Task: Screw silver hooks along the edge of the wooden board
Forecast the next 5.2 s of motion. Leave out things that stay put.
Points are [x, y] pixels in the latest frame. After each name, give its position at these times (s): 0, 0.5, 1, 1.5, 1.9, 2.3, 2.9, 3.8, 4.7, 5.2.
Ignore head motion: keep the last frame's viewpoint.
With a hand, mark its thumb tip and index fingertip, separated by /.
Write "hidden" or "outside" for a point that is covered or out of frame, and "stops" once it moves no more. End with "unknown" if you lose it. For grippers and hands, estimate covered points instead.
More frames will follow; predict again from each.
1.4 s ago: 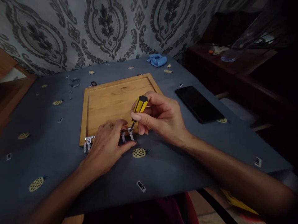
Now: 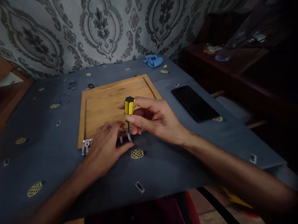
yellow and black screwdriver: [129, 112] [120, 114] [127, 115] [135, 108] [139, 107] [138, 108] [139, 105] [138, 106] [139, 106] [135, 110]
right hand: [122, 120]/[127, 118] [107, 122]/[125, 115] [117, 123]/[127, 118] [122, 114]/[138, 110] [127, 107]/[142, 107] [127, 110]/[140, 109] [129, 110]/[142, 110] [129, 110]/[140, 111] [129, 111]/[141, 112] [127, 115]/[140, 118]

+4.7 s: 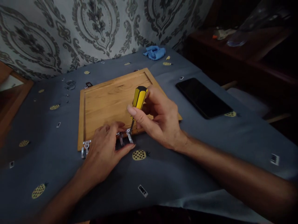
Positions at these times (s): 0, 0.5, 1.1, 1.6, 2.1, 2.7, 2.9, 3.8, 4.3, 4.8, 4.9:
yellow and black screwdriver: [137, 105] [133, 110] [134, 109] [131, 110] [134, 108] [131, 112] [131, 112] [129, 112] [125, 110] [125, 114] [125, 114]
right hand: [126, 111]/[140, 111] [123, 116]/[139, 119] [125, 114]/[140, 118] [123, 118]/[136, 122] [125, 115]/[138, 118] [124, 119]/[135, 122] [124, 119]/[135, 122] [123, 119]/[137, 122] [120, 121]/[126, 118] [116, 129]/[131, 118] [116, 130]/[133, 117]

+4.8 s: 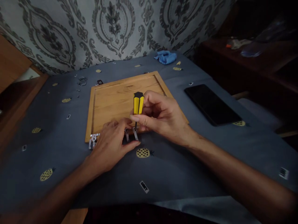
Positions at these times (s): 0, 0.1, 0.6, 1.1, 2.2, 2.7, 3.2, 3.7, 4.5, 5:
yellow and black screwdriver: [138, 110] [138, 110] [138, 108] [136, 108] [144, 103] [140, 107] [139, 111] [133, 114] [120, 116] [128, 114]
right hand: [129, 122]/[143, 114] [129, 123]/[144, 114] [128, 121]/[141, 115] [129, 120]/[135, 115] [132, 111]/[150, 108] [130, 116]/[143, 112] [129, 124]/[139, 118] [128, 124]/[134, 127] [119, 120]/[121, 122] [122, 121]/[139, 116]

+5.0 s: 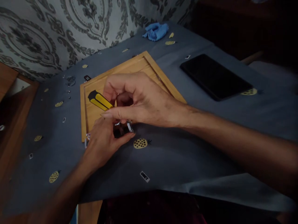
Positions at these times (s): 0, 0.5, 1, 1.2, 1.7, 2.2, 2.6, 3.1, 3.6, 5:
yellow and black screwdriver: [105, 106] [116, 92] [123, 90] [122, 90] [119, 98] [119, 102] [122, 91] [124, 89] [120, 100] [119, 99]
left hand: [132, 131]/[123, 124] [133, 131]/[123, 119] [133, 131]/[123, 115] [133, 131]/[123, 115] [133, 129]/[124, 119] [130, 130]/[121, 122] [132, 130]/[123, 117] [133, 130]/[123, 116] [131, 130]/[121, 120] [131, 130]/[122, 121]
right hand: [101, 115]/[117, 107] [96, 102]/[121, 103] [105, 91]/[124, 100] [107, 90]/[128, 100] [108, 104]/[127, 109] [106, 112]/[131, 106] [100, 98]/[134, 96] [106, 93]/[131, 96] [108, 108]/[136, 102] [105, 106]/[130, 110]

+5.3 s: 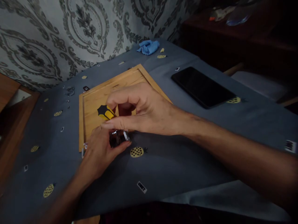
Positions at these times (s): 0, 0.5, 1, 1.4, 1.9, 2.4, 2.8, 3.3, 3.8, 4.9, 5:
yellow and black screwdriver: [110, 116] [110, 114] [113, 109] [115, 108] [113, 111] [109, 114] [111, 116] [110, 118] [115, 106] [112, 113] [112, 114]
right hand: [100, 123]/[122, 122] [101, 119]/[113, 119] [94, 114]/[121, 111] [97, 111]/[122, 109] [97, 117]/[121, 113] [103, 120]/[111, 123] [99, 119]/[119, 117] [99, 122]/[120, 122] [90, 107]/[129, 105] [104, 120]/[113, 123] [106, 124]/[116, 126]

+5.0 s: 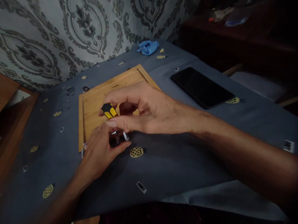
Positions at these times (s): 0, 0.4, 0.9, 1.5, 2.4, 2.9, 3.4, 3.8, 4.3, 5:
yellow and black screwdriver: [112, 114] [113, 114] [111, 116] [112, 118] [114, 109] stops
right hand: [106, 124]/[115, 127] [102, 124]/[124, 118] [101, 125]/[107, 113] [97, 120]/[121, 120] [99, 113]/[120, 115] [100, 114]/[116, 118] [102, 113]/[120, 117] [101, 112]/[117, 117] [103, 112]/[118, 115] [104, 111]/[117, 116]

